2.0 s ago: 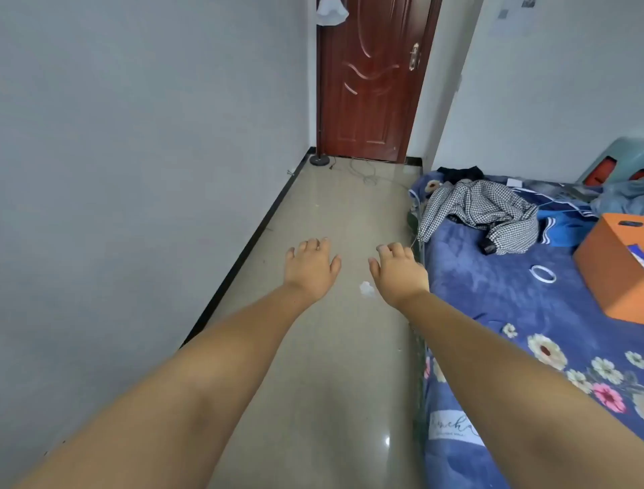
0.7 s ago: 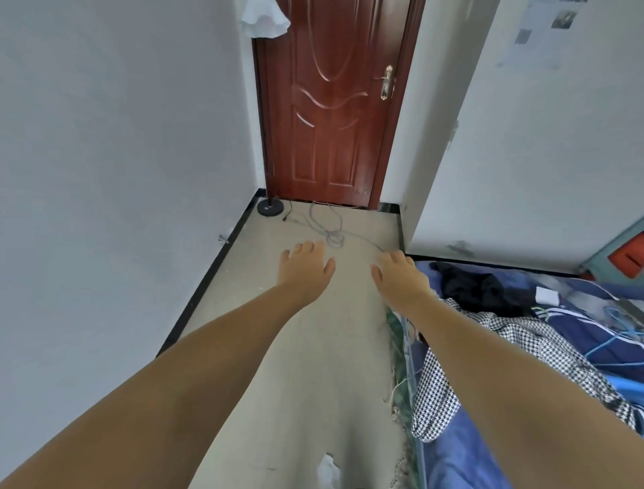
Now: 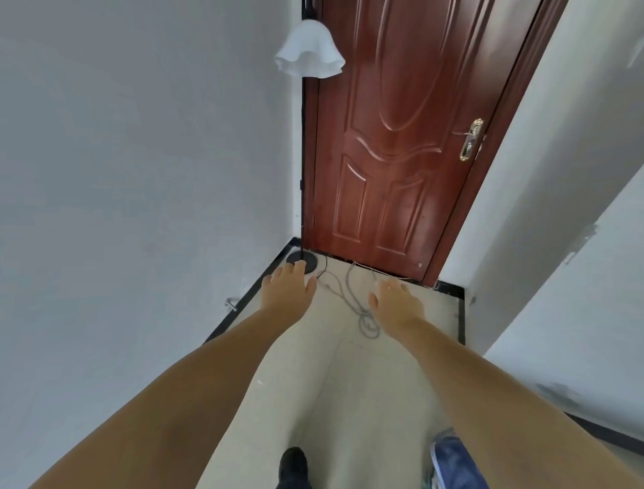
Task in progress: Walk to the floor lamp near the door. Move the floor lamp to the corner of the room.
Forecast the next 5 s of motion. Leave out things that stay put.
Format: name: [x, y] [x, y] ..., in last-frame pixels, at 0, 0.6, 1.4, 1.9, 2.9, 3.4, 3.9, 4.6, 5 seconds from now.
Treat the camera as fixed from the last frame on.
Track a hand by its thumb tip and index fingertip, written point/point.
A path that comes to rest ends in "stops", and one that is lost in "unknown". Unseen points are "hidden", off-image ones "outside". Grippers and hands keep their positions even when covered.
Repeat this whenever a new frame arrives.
black floor lamp with white shade: [303, 156] [303, 156] [303, 156] [300, 180] [290, 180] [266, 140] [225, 181] outside hidden
black power cord with switch and plug: [302, 212] [302, 212] [302, 212] [301, 209] [290, 227] [267, 207] [233, 264] outside hidden
left hand: [310, 278]/[301, 265] [346, 185]/[340, 183] [313, 188]/[306, 189] [306, 182]/[304, 184] [298, 177]/[296, 179] [275, 139]/[276, 138] [236, 180]/[240, 178] outside unknown
right hand: [372, 292]/[380, 292] [381, 196]/[386, 201] [329, 190]/[330, 195] [307, 214]/[309, 210] [298, 220]/[299, 223] [284, 199]/[287, 201] [256, 241]/[258, 247] outside outside

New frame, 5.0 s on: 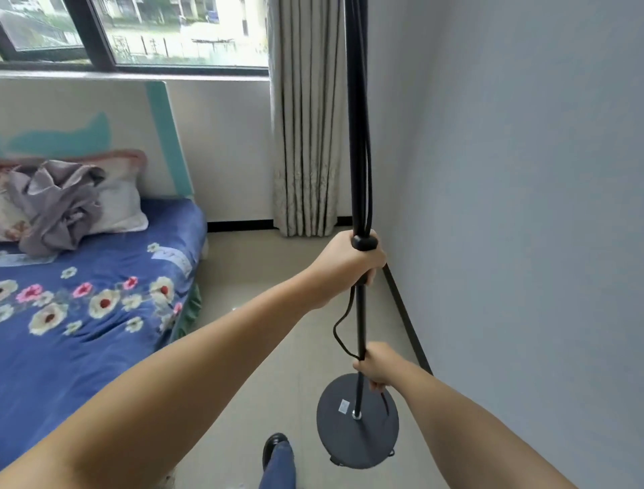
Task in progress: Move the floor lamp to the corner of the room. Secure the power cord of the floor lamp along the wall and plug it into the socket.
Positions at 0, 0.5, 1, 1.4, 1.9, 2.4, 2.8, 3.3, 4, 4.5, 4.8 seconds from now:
black floor lamp with white shade: [361, 240] [345, 123] [346, 102] [356, 128] [359, 152] [366, 161] stops
black power cord with switch and plug: [335, 329] [332, 186] [338, 146] [346, 162] [350, 179] [359, 183] [372, 183] [382, 189] [390, 189] [391, 199] [398, 200]
left hand: [376, 267]/[370, 266] [352, 139]/[347, 144] [352, 112]/[349, 115] [360, 138]/[356, 135] [365, 159]/[361, 160] [371, 165]/[370, 164] [365, 170]/[363, 175] [383, 182]/[384, 185] [390, 183]/[388, 189] [393, 191]/[389, 196] [395, 193]/[393, 198]
right hand: [360, 361]/[366, 366] [349, 225]/[350, 228] [350, 180]/[349, 184] [352, 186]/[352, 192] [355, 201]/[355, 203] [359, 201]/[360, 207] [380, 198]/[377, 198] [384, 194]/[381, 196] [395, 191]/[391, 197] [393, 207]/[388, 208] [403, 205]/[400, 209]

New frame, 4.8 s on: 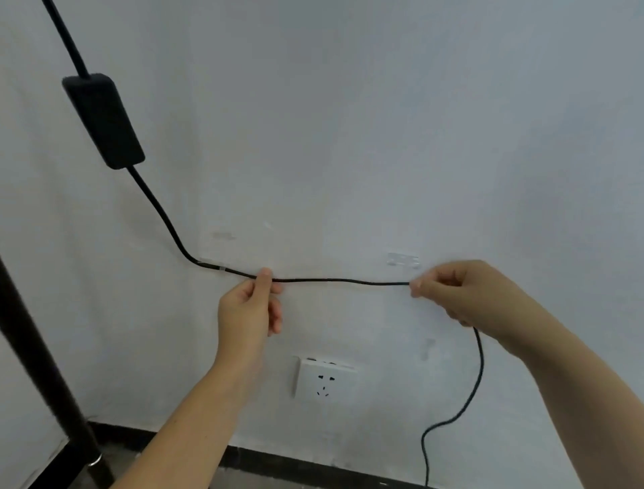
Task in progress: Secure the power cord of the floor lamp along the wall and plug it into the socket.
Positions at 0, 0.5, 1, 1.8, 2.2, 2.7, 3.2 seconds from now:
black power cord with switch and plug: [337, 280] [335, 270] [346, 264] [350, 260] [350, 255] [348, 245] [349, 231]
left hand: [266, 268]/[281, 291] [268, 267]/[281, 287] [266, 262]/[281, 283] [432, 313]/[424, 328] [436, 315]/[415, 334] [343, 440]/[351, 438] [304, 475]/outside
right hand: [408, 281]/[416, 305] [414, 248]/[439, 276] [433, 288]/[419, 319] [431, 362]/[420, 391] [437, 369]/[416, 391] [398, 406]/[383, 424] [368, 434]/[363, 443]

